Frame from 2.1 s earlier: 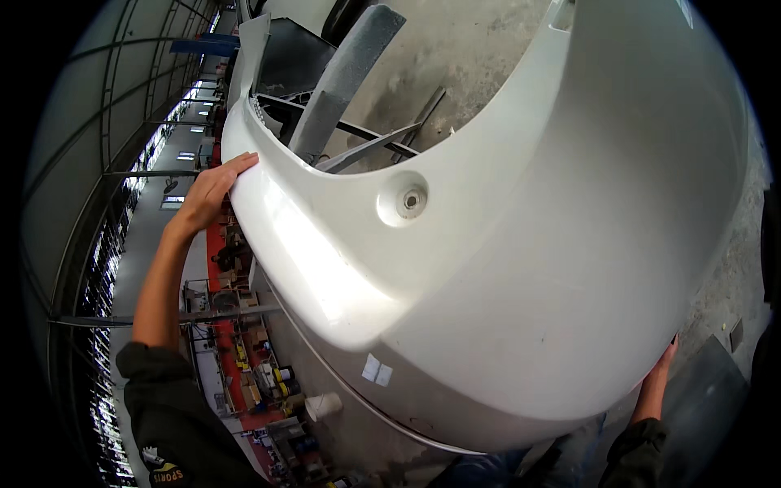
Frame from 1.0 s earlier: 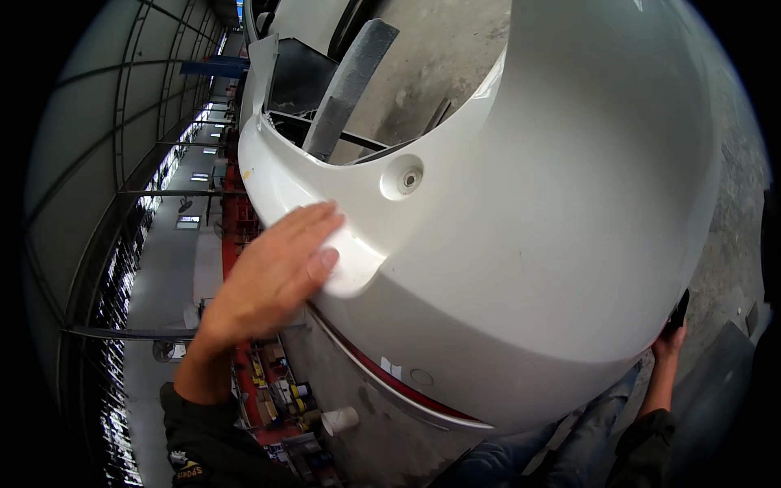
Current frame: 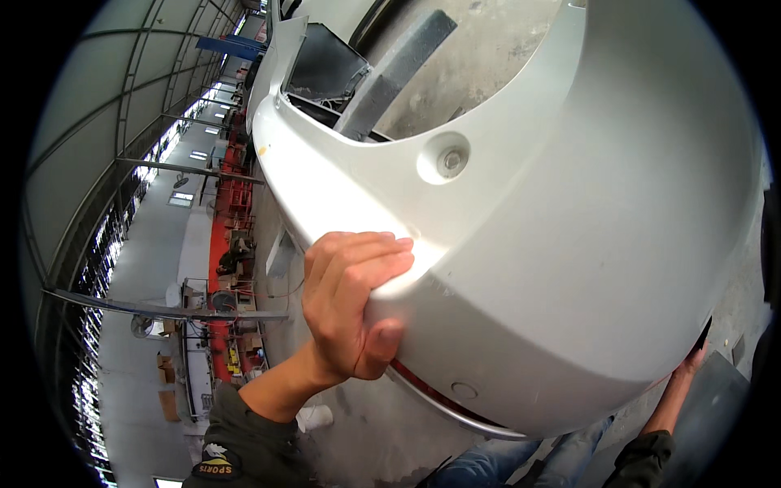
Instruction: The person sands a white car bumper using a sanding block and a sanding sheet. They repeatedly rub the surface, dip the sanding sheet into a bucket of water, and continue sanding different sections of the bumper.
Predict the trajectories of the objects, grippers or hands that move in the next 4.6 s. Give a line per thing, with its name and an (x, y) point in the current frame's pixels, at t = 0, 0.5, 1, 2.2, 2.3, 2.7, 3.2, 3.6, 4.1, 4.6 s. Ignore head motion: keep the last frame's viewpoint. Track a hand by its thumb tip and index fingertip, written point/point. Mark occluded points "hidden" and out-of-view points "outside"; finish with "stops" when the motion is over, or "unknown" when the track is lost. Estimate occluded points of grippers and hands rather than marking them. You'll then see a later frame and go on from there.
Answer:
black sanding sheet: (704, 333) (730, 308) (733, 302) (724, 301) (722, 300) (703, 313) (673, 337) (675, 357) (732, 315) hidden
left hand: (408, 319)/(403, 253) (344, 340)/(359, 269) (272, 180)/(289, 155) (303, 132)/(282, 142) (307, 137)/(285, 145) (348, 218)/(334, 184) (354, 194)/(368, 193) (367, 200)/(376, 207) (333, 272)/(325, 258) (393, 336)/(413, 316)
right hand: (705, 334)/(701, 316) (734, 308)/(731, 286) (736, 302)/(734, 277) (727, 300)/(721, 279) (725, 300)/(720, 279) (709, 317)/(702, 297) (678, 332)/(669, 318) (680, 357)/(673, 347) unknown

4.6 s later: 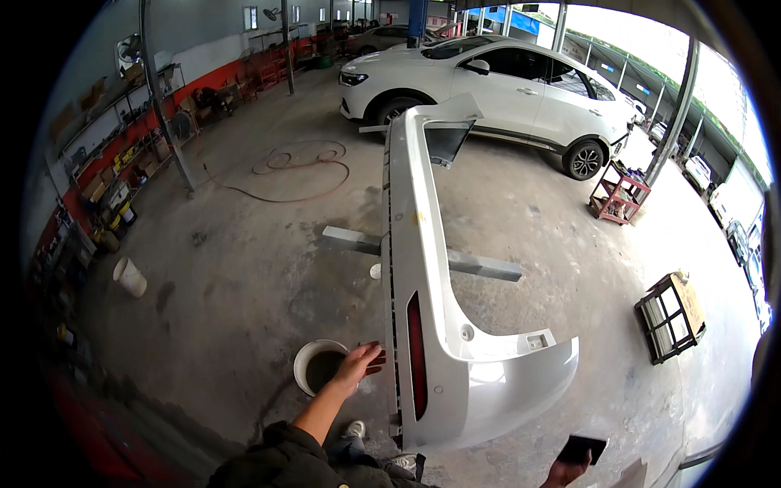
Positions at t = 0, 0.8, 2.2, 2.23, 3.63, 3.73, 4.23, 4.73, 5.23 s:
black sanding sheet: (582, 450) (523, 389) (330, 280) (329, 281) (346, 265) (351, 258) (338, 256) (312, 272) (289, 352)
left hand: (383, 345)/(389, 343) (301, 309)/(308, 313) (191, 241)/(194, 237) (200, 236)/(204, 232) (418, 231)/(436, 269) (418, 246)/(437, 285) (409, 235)/(437, 263) (406, 201)/(432, 221) (452, 217)/(462, 226)
right hand: (593, 454)/(592, 445) (531, 389)/(523, 371) (333, 277)/(337, 269) (333, 278)/(338, 270) (354, 261)/(357, 269) (360, 254)/(362, 261) (348, 257)/(348, 264) (323, 274)/(323, 281) (291, 354)/(296, 360)

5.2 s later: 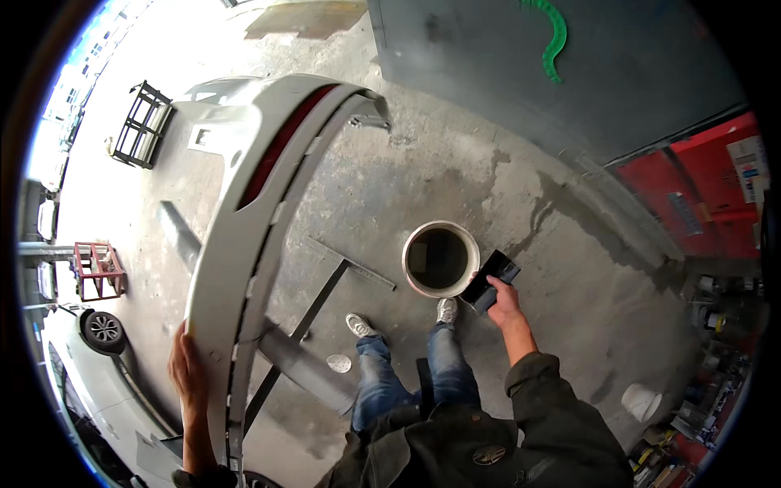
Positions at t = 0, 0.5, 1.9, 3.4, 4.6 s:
black sanding sheet: (489, 281) (436, 267) (254, 242) (228, 240) (223, 245)
left hand: (184, 336)/(185, 322) (115, 370)/(114, 364) (223, 333)/(203, 307) (217, 450)/(211, 441) (222, 437)/(207, 431)
right hand: (487, 276)/(483, 268) (427, 271)/(427, 268) (247, 234)/(233, 243) (243, 239)/(218, 240) (232, 254)/(222, 253)

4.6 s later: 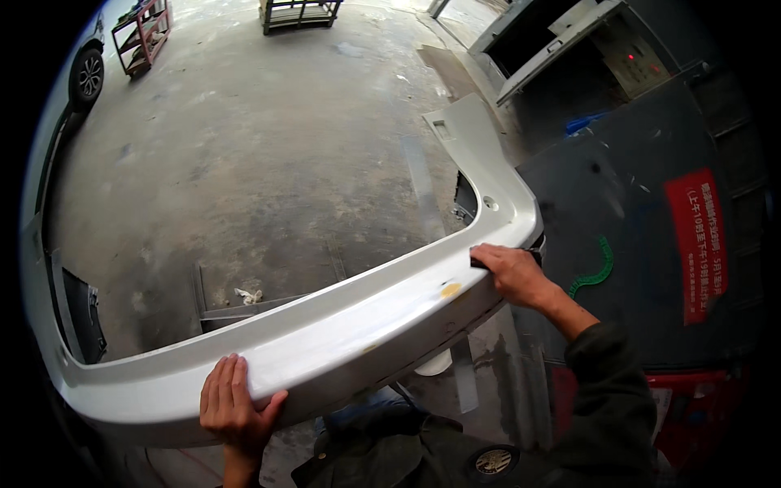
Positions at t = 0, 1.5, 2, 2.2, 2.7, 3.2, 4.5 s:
black sanding sheet: (488, 257) (511, 240) (507, 250) (518, 253) (519, 260) (486, 282) (490, 287)
left hand: (284, 389)/(235, 363) (262, 420)/(214, 387) (251, 432)/(203, 397) (250, 428)/(201, 394) (257, 408)/(214, 376) (258, 387)/(217, 359) (415, 297)/(395, 271)
right hand: (491, 269)/(470, 255) (509, 257)/(504, 236) (495, 284)/(487, 252) (521, 273)/(502, 250) (518, 273)/(498, 254) (478, 291)/(462, 268) (477, 299)/(477, 275)

